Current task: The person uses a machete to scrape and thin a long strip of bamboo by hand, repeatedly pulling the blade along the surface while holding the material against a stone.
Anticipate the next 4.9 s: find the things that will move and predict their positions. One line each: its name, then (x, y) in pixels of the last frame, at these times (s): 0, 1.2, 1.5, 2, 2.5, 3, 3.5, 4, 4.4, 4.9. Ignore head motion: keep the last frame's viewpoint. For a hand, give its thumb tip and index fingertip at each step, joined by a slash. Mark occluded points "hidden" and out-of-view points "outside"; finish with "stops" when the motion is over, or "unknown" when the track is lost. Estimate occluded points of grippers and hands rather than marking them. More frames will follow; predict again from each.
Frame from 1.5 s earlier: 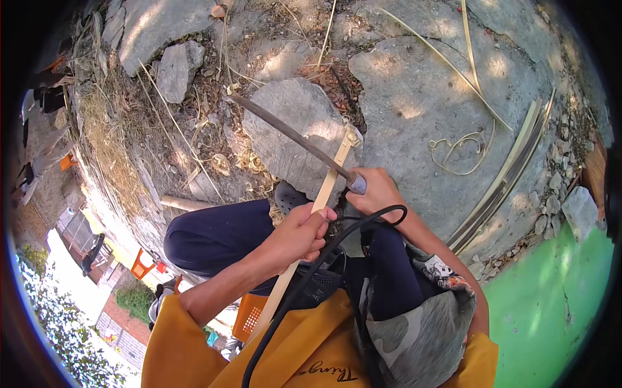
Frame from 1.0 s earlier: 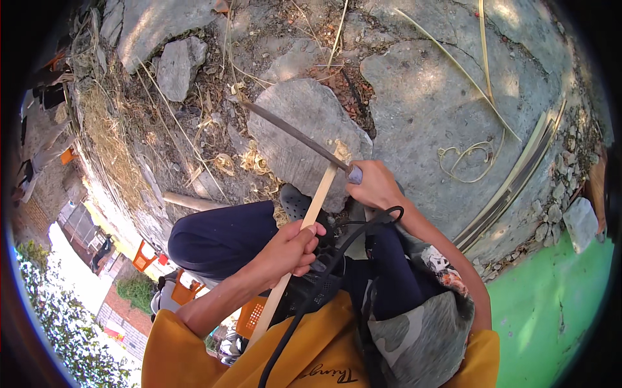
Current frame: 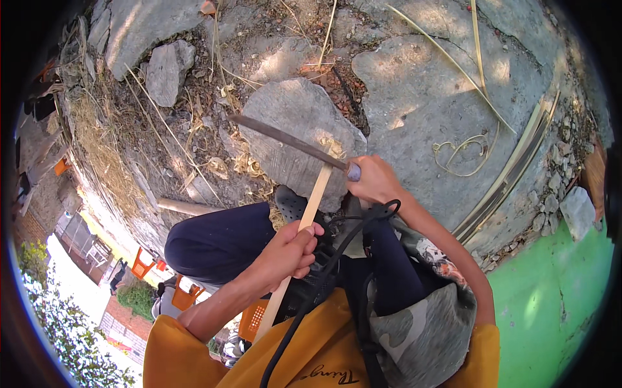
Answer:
machete: (307, 148) (313, 135) (315, 129) (316, 150) (322, 136) (314, 154) (319, 127) (320, 136) (318, 128) (319, 118)
flat pale bamboo strip: (299, 239) (310, 243) (313, 244) (310, 243) (302, 245) (300, 241) (304, 240) (301, 238) (299, 239) (305, 243)
left hand: (313, 224)/(319, 231) (320, 227)/(324, 227) (320, 226)/(323, 226) (321, 225)/(329, 226) (319, 215)/(329, 219) (315, 215)/(325, 218) (322, 214)/(330, 217) (317, 217)/(325, 221) (314, 213)/(320, 216) (324, 206)/(330, 210)
right hand: (353, 180)/(353, 172) (356, 176)/(355, 168) (354, 168)/(356, 162) (358, 186)/(360, 179) (360, 177)/(361, 168) (355, 186)/(355, 177) (359, 168)/(359, 161) (357, 174)/(358, 167) (362, 163)/(362, 155) (361, 156)/(364, 149)

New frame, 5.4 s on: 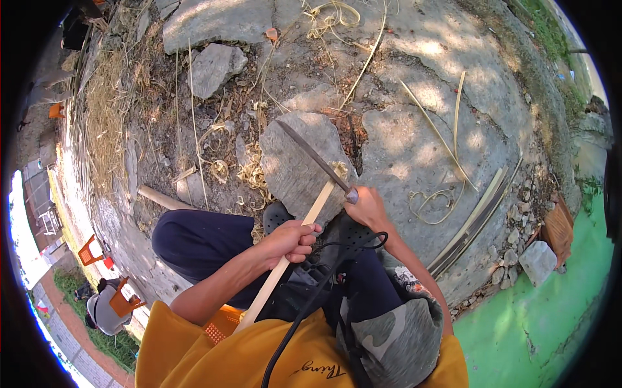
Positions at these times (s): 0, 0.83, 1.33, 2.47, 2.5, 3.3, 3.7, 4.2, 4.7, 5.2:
machete: (323, 164) (326, 177) (364, 163) (377, 138) (378, 137) (384, 166) (394, 177) stops
flat pale bamboo strip: (294, 246) (301, 243) (292, 236) (320, 243) (321, 241) (323, 210) (344, 224) (359, 235) (359, 232) (317, 223)
left hand: (313, 222)/(318, 228) (319, 224)/(324, 230) (318, 212)/(325, 221) (331, 232)/(332, 240) (331, 233)/(332, 241) (321, 203)/(342, 220) (330, 239)/(349, 246) (337, 259)/(347, 257) (346, 252)/(353, 250) (326, 209)/(339, 218)
right hand: (349, 200)/(351, 195) (346, 218)/(352, 216) (377, 207)/(384, 202) (385, 177)/(390, 171) (388, 175)/(392, 169) (406, 197)/(414, 185) (450, 148)/(445, 120) (452, 148)/(444, 133) (453, 142)/(444, 138) (404, 178)/(415, 163)

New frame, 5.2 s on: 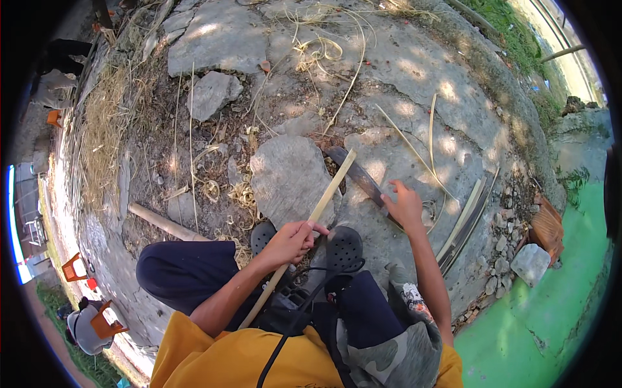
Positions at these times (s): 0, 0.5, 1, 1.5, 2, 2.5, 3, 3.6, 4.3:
machete: (369, 186) (369, 188) (344, 183) (302, 194) (302, 189) (285, 198) (282, 204) (274, 212) (275, 212)
flat pale bamboo strip: (303, 235) (285, 238) (278, 250) (272, 249) (259, 246) (272, 244) (286, 236) stops
left hand: (312, 220)/(324, 230) (296, 219)/(303, 224) (295, 221)/(304, 230) (293, 222)/(296, 229) (271, 236)/(273, 244) (292, 227)/(294, 238) (294, 232)/(298, 240) (289, 236)/(292, 244) (294, 235)/(295, 238)
right hand: (384, 195)/(393, 180) (385, 222)/(393, 206) (356, 222)/(362, 220) (323, 236)/(325, 227) (322, 230)/(324, 222) (313, 242)/(318, 229) (312, 242)/(314, 230) (308, 244)/(311, 235) (307, 247)/(310, 234)

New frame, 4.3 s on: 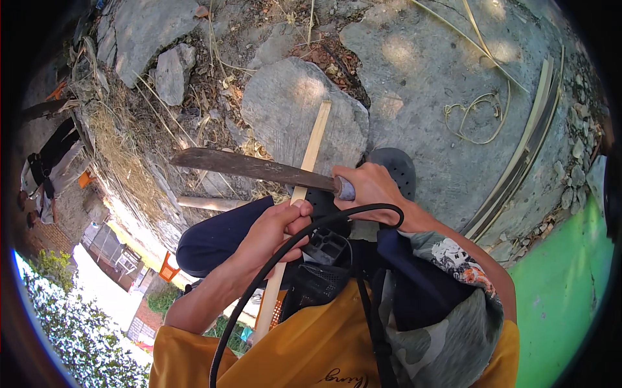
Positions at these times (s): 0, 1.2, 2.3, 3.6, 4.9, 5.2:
machete: (282, 174) (288, 145) (289, 126) (291, 138) (318, 98) (317, 129)
left hand: (306, 203)/(306, 209) (304, 203)/(303, 211) (301, 199)/(301, 206) (298, 195)/(295, 202) (300, 195)/(300, 202) (293, 173)/(321, 180)
right hand: (337, 196)/(339, 177) (341, 171)/(340, 155) (342, 158)/(340, 143) (349, 155)/(352, 147) (376, 130)/(375, 122) (376, 163)/(378, 149)

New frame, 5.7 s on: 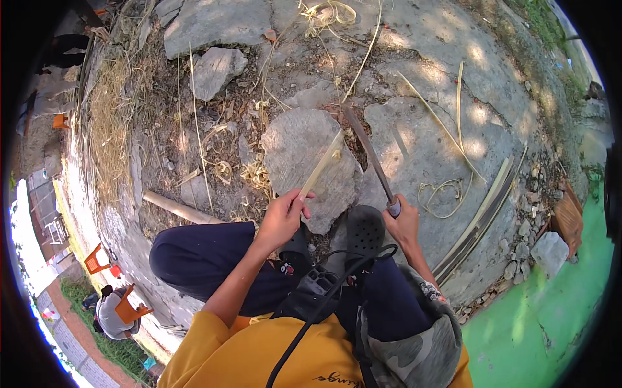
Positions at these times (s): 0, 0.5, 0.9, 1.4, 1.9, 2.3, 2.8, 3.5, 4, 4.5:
machete: (375, 163) (397, 186) (394, 189) (392, 200) (392, 200) (392, 200) (392, 200) (392, 200) (392, 200) (397, 179)
flat pale bamboo strip: (290, 211) (293, 216) (310, 222) (336, 233) (358, 244) (358, 250) (358, 252) (335, 219) (323, 216) (312, 216)
left hand: (303, 196)/(315, 195) (301, 198)/(319, 191) (310, 217)/(328, 211) (320, 245)/(342, 238) (339, 270)/(356, 258) (341, 271)/(357, 260) (340, 271)/(357, 259) (315, 233)/(344, 233) (315, 219)/(325, 221) (314, 196)/(325, 202)
right hand: (385, 208)/(392, 203) (400, 213)/(410, 206) (403, 215)/(413, 203) (425, 199)/(429, 190) (412, 205)/(428, 188) (415, 201)/(425, 198) (411, 210)/(422, 204) (422, 201)/(429, 162) (397, 176)/(400, 155) (404, 215)/(417, 205)

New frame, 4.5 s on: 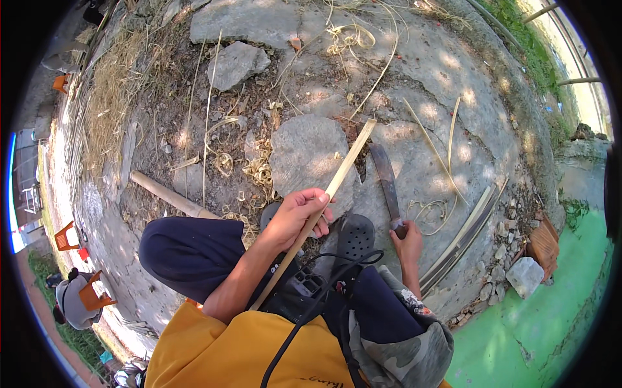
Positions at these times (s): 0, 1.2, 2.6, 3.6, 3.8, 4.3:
machete: (390, 194) (394, 192) (313, 183) (310, 196) (319, 184) (309, 198)
flat pale bamboo strip: (319, 211) (314, 228) (304, 221) stops
left hand: (325, 192)/(333, 200) (306, 243)/(305, 249) (307, 221)/(308, 227) (312, 223)/(311, 231) stops
right hand: (391, 230)/(404, 222) (395, 229)/(407, 220) (334, 221)/(337, 213) (337, 226)/(336, 217) (339, 222)/(338, 215) (336, 229)/(337, 222)

